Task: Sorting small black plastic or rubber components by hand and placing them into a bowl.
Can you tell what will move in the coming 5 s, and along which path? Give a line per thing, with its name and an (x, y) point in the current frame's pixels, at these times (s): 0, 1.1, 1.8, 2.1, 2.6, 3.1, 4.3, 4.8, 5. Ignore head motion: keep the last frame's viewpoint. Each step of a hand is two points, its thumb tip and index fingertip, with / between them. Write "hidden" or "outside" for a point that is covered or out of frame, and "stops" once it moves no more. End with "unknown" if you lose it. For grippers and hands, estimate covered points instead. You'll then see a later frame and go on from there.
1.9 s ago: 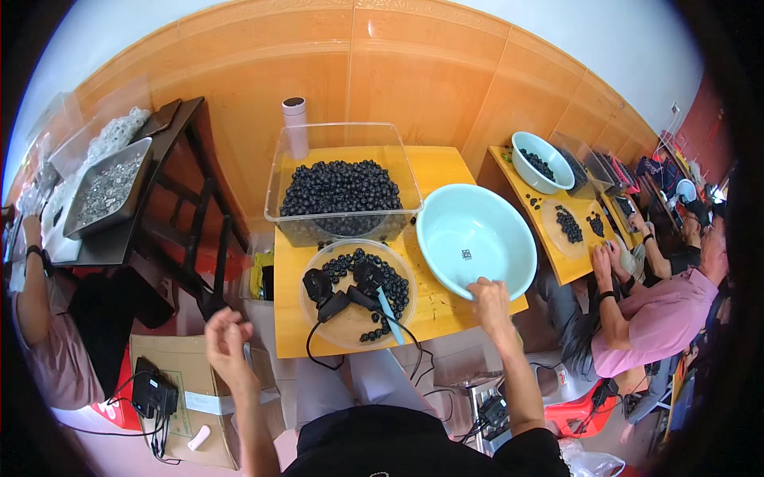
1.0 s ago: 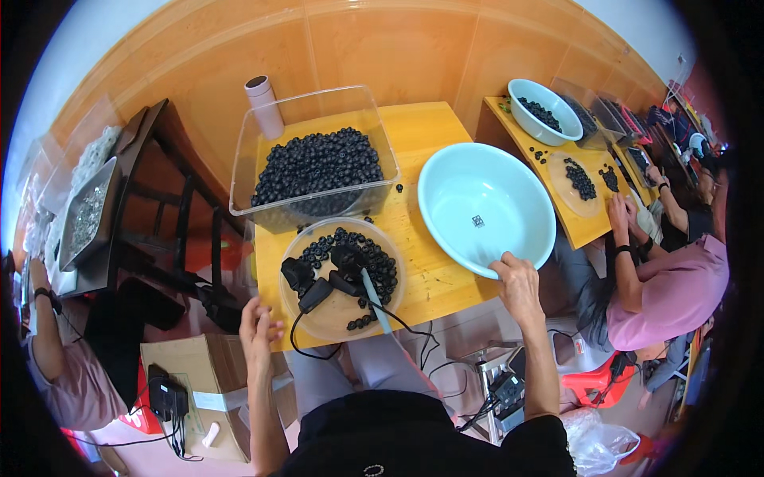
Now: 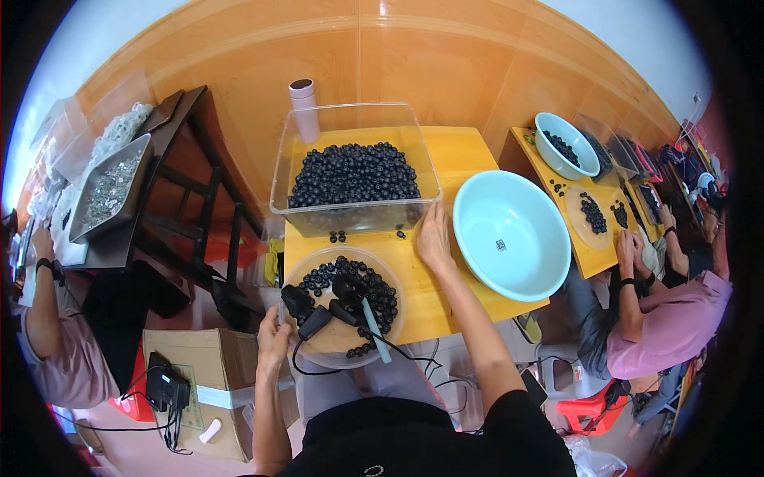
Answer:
round clear plastic bowl: (341, 305) (343, 307) (344, 306) (345, 304) (360, 297) (353, 303) stops
black wrist camera with strap: (347, 299) (347, 299) (347, 299) (347, 299) (347, 299) (347, 299) (420, 284) (472, 282) (477, 274)
few small black components: (400, 233) (400, 236) (401, 233) (407, 249) (404, 138) hidden hidden hidden hidden
left hand: (285, 327)/(287, 305) (289, 326)/(290, 303) (290, 322)/(288, 298) (294, 319)/(289, 294) (306, 310)/(306, 285) (328, 287)/(318, 266) (405, 309)/(414, 269) (446, 318)/(466, 284) (445, 312)/(466, 281)
right hand: (429, 226)/(433, 200) (398, 238)/(403, 232) (396, 235)/(405, 230) (405, 244)/(410, 243) (410, 122)/(418, 119) (414, 298)/(416, 292) (410, 288)/(392, 256) (457, 263)/(430, 220) (458, 246)/(444, 193)

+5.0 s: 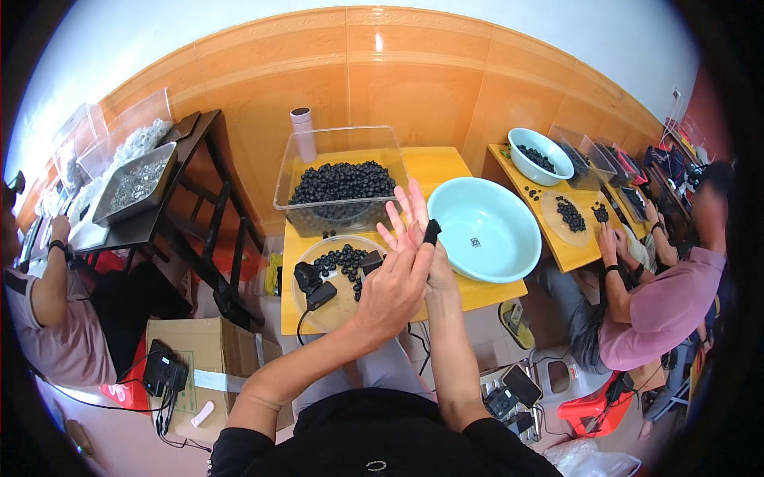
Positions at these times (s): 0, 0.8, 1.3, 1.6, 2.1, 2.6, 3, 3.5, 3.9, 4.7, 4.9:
black wrist camera with strap: (314, 286) (314, 286) (315, 284) (308, 277) (344, 295) (364, 291) (364, 296) (338, 313) (350, 300) (347, 294) (342, 301)
left hand: (414, 279)/(426, 246) (300, 283)/(301, 281) (322, 275)/(310, 279) (310, 271)/(306, 272) (331, 284)/(339, 280) (341, 285)/(370, 260) (342, 290)/(376, 258) (349, 299)/(344, 234) (369, 274)/(354, 218) (357, 249)/(330, 211) (338, 248)/(331, 219)
right hand: (416, 217)/(410, 185) (418, 259)/(409, 259) (389, 310)/(381, 312) (369, 319)/(362, 309) (373, 291)/(362, 280) (405, 286)/(388, 272) (401, 294)/(391, 273) (378, 318)/(383, 282) (386, 304)/(375, 286) (366, 314)/(370, 282) (357, 322)/(366, 289)

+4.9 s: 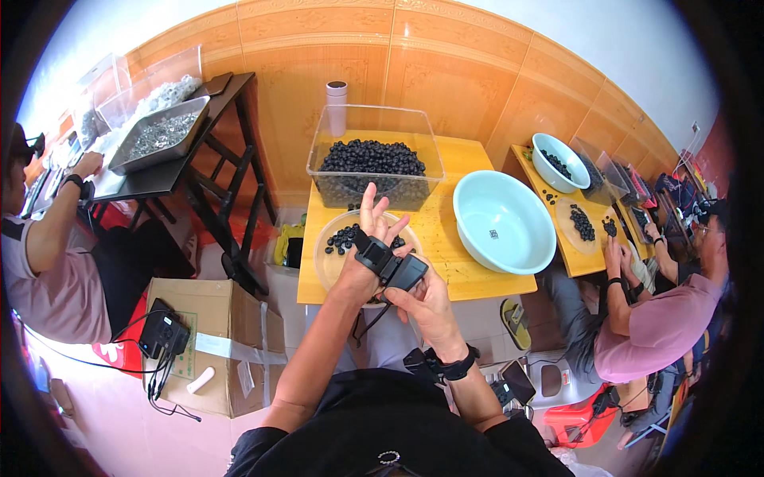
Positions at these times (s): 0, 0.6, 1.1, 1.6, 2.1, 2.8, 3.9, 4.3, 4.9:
black wrist camera with strap: (392, 262) (385, 275) (335, 312) (320, 319) hidden hidden hidden hidden hidden
left hand: (380, 215)/(369, 189) (397, 223)/(386, 189) (358, 215)/(366, 211) (342, 219)/(350, 212) (333, 305)/(435, 310) (360, 377)/(430, 349) (459, 323)/(451, 307) (457, 313)/(450, 295) (322, 264)/(308, 249)
right hand: (389, 291)/(398, 261) (375, 301)/(395, 268) (330, 335)/(349, 309) (327, 333)/(339, 310) (459, 270)/(442, 274) (492, 232)/(477, 229) (471, 219)/(460, 224) (487, 208)/(474, 210) (388, 286)/(401, 265)

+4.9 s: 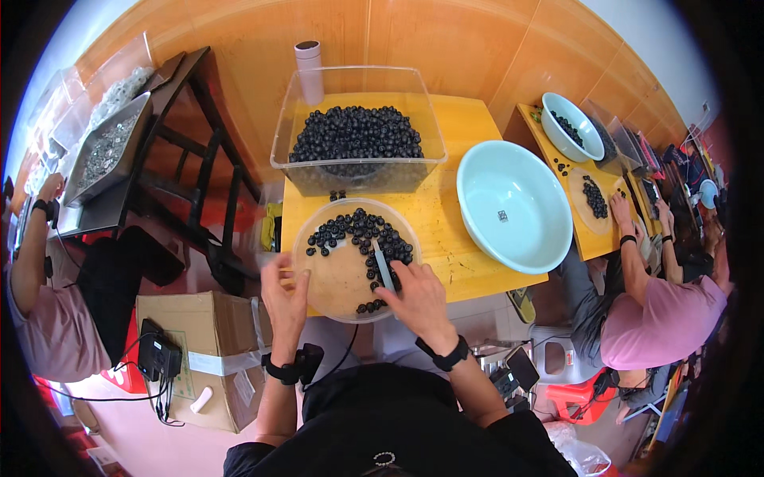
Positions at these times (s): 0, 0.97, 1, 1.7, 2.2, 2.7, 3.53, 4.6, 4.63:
round clear plastic bowl: (356, 260) (355, 264) (355, 262) (374, 255) stops
light blue craft knife: (383, 268) (432, 267) (431, 264) (444, 255) (469, 271) (449, 271) (424, 270) (458, 291) (456, 291)
small black component: hidden hidden hidden hidden (359, 262) (357, 265) (416, 271) (447, 295) (444, 294)
left hand: (304, 271)/(286, 254) (306, 298)/(299, 274) (306, 296)/(299, 273) (308, 268)/(296, 249) (360, 284)/(364, 277) (351, 265)/(356, 258) (320, 275)/(323, 269) (385, 245)/(392, 242) (389, 238)/(396, 236)
right hand: (383, 289)/(397, 264) (418, 281)/(423, 261) (417, 280)/(422, 261) (432, 265)/(439, 249) (460, 282)/(455, 271) (438, 283)/(435, 276) (410, 283)/(416, 272) (443, 300)/(446, 295) (442, 300)/(445, 295)

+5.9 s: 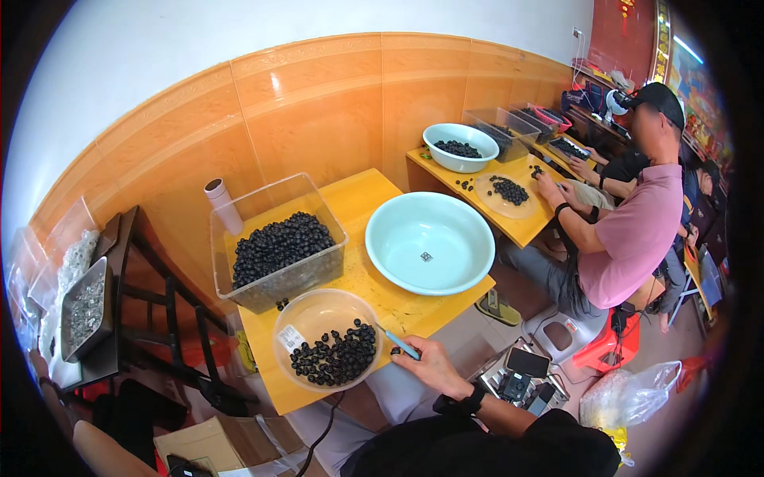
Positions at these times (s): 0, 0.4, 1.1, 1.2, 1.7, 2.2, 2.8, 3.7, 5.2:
light blue craft knife: (400, 343) (395, 348) (388, 341) (375, 342) (353, 354) (359, 342) (371, 343) (358, 366) (359, 362)
small black component: (395, 351) (390, 353) (380, 350) (365, 353) (346, 361) (332, 360) (338, 361) (336, 365) (343, 378)
left hand: (294, 350)/(306, 348) (310, 368)/(323, 366) (318, 426)/(331, 423) (317, 372)/(328, 370) (342, 363)/(344, 352) (329, 363)/(333, 353) (334, 363)/(337, 354) (332, 367)/(334, 359) (341, 380)/(339, 374)
right hand: (394, 355)/(396, 348) (389, 359)/(390, 352) (377, 360)/(376, 347) (366, 363)/(364, 349) (354, 369)/(345, 353) (373, 351)/(366, 338) (379, 350)/(368, 336) (367, 370)/(356, 357) (348, 377)/(348, 371)

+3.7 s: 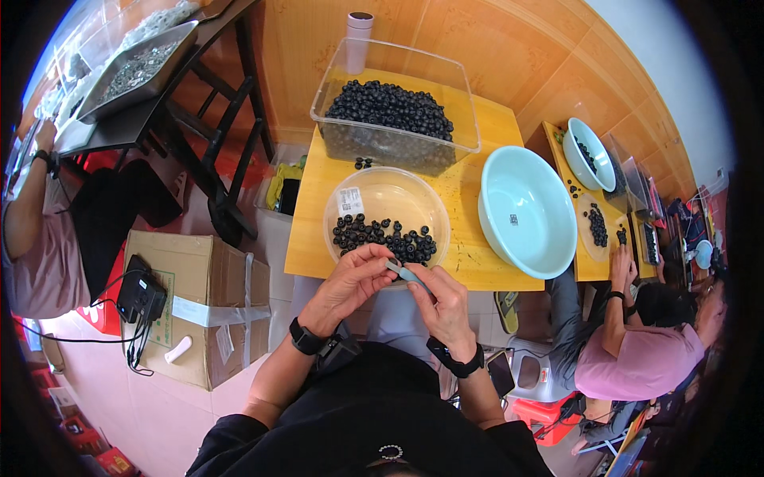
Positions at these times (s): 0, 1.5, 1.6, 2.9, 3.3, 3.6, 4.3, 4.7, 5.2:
light blue plastic basin: (528, 212) (528, 212) (528, 212) (514, 214) stops
light blue craft knife: (407, 275) (410, 272) (408, 276) (480, 247) (488, 249) (406, 272) (396, 278) (398, 278) (432, 259)
small black component: (393, 262) (393, 281) (394, 278) (520, 223) stops
small black component: hidden hidden hidden (376, 243) (382, 247) (383, 258) (386, 264) (386, 266) (384, 286)
left hand: (381, 259)/(387, 253) (380, 279)/(380, 270) (381, 280)/(382, 271) (378, 260)/(382, 247) (383, 258)/(382, 245) (372, 258)/(380, 246) (375, 263)/(381, 255) (375, 264)/(381, 258) (374, 282)/(381, 275)
right hand: (412, 285)/(412, 266) (389, 281)/(392, 274) (388, 284)/(392, 275) (483, 256)/(487, 243) (475, 258)/(487, 240) (409, 285)/(410, 260) (400, 290)/(400, 265) (401, 289)/(401, 266) (432, 266)/(431, 253)

